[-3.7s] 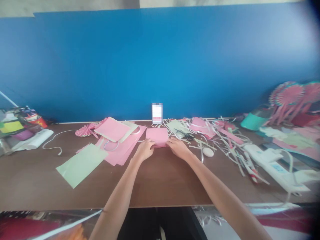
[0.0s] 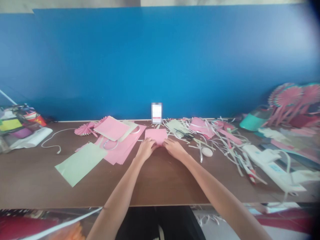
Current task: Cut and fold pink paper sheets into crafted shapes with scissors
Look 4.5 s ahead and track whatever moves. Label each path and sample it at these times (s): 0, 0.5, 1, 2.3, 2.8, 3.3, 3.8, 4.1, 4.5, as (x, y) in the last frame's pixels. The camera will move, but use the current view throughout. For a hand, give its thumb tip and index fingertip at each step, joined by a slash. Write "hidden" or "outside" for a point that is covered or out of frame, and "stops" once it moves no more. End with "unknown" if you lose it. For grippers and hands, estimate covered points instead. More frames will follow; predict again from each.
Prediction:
pink pleated paper sheet: (156, 137) (161, 127) (159, 135) stops
left hand: (158, 145)/(157, 145) (163, 143)/(163, 135) (156, 144)/(162, 142) (156, 145)/(159, 145) (149, 147)/(158, 144) (158, 148)/(161, 149) (157, 149)/(160, 150) (159, 154)/(160, 152) (159, 155)/(159, 152)
right hand: (167, 146)/(164, 147) (166, 144)/(160, 141) (167, 144)/(166, 143) (168, 143)/(167, 145) (170, 143)/(168, 145) (172, 146)/(164, 147) (171, 148)/(162, 147) (171, 149)/(164, 148) (170, 149)/(164, 149)

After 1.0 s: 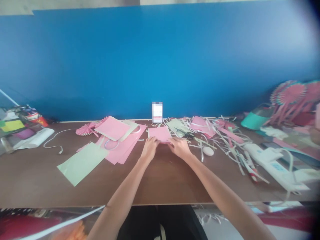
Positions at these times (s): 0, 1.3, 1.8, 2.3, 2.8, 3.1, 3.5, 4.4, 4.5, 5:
pink pleated paper sheet: (159, 135) (159, 136) (159, 136) (158, 136) (157, 136) (158, 137) (158, 137) (163, 135) (164, 134) (167, 128)
left hand: (157, 143)/(162, 141) (157, 144)/(160, 144) (150, 146)/(159, 144) (158, 147)/(162, 148) (157, 148)/(160, 149) (160, 153)/(161, 151) (160, 155)/(159, 152) (158, 145)/(153, 136) (157, 142)/(155, 136) (166, 146)/(165, 133)
right hand: (168, 143)/(167, 142) (169, 142)/(167, 144) (171, 142)/(168, 144) (173, 145)/(165, 146) (171, 148)/(163, 147) (172, 148)/(164, 147) (171, 148)/(165, 148) (166, 145)/(163, 145) (166, 144)/(164, 144) (168, 139)/(166, 140)

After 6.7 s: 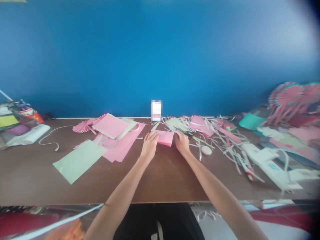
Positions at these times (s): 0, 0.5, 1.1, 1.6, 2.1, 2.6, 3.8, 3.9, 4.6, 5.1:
pink pleated paper sheet: (165, 137) (158, 136) (150, 128) (160, 136) (157, 136) (159, 136) stops
left hand: (151, 142)/(160, 134) (153, 145)/(161, 139) (149, 137)/(151, 133) (158, 142)/(163, 138) (161, 145)/(162, 145) (160, 145)/(160, 147) (160, 144)/(163, 143) (160, 144)/(161, 144) (152, 147)/(164, 143) (161, 144)/(162, 144)
right hand: (176, 134)/(172, 133) (182, 134)/(182, 127) (164, 142)/(160, 136) (175, 135)/(174, 129) (164, 146)/(163, 146) (165, 145)/(165, 147) (169, 142)/(169, 144) (169, 142)/(169, 143) (174, 145)/(163, 146) (166, 145)/(165, 146)

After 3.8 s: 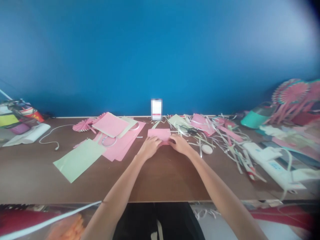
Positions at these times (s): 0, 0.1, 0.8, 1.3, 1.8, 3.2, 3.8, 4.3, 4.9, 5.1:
left hand: (160, 144)/(163, 143) (160, 143)/(161, 143) (152, 146)/(164, 142) (161, 143)/(162, 143) (163, 143)/(162, 142) (158, 143)/(160, 144) stops

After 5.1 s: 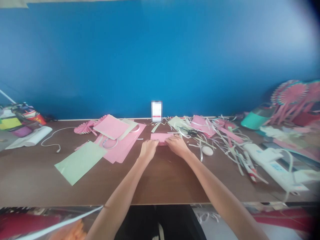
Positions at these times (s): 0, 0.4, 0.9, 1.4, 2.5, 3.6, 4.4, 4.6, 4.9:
pink pleated paper sheet: (162, 138) (161, 135) (162, 134) (158, 127) (164, 132) (162, 138) stops
left hand: (156, 144)/(158, 146) (149, 147)/(160, 140) (151, 141)/(155, 136) (164, 142)/(160, 130) (151, 140)/(159, 135) (158, 144)/(159, 143) (155, 145)/(160, 145) stops
right hand: (168, 142)/(168, 144) (174, 141)/(170, 141) (174, 138)/(169, 137) (169, 140)/(164, 136) (169, 138)/(172, 143) (169, 143)/(169, 144) (171, 142)/(169, 144) (171, 144)/(168, 146) (170, 144)/(165, 145)

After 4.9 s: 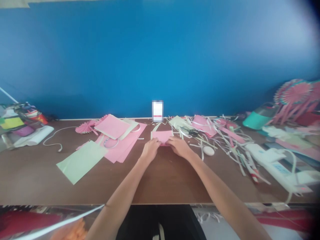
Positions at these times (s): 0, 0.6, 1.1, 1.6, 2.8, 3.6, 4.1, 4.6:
left hand: (158, 145)/(161, 146) (165, 151)/(165, 144) (168, 153)/(162, 144) (167, 154)/(160, 144) (167, 154)/(160, 144) (163, 152)/(162, 146) (159, 145)/(162, 145) (161, 145)/(162, 142)

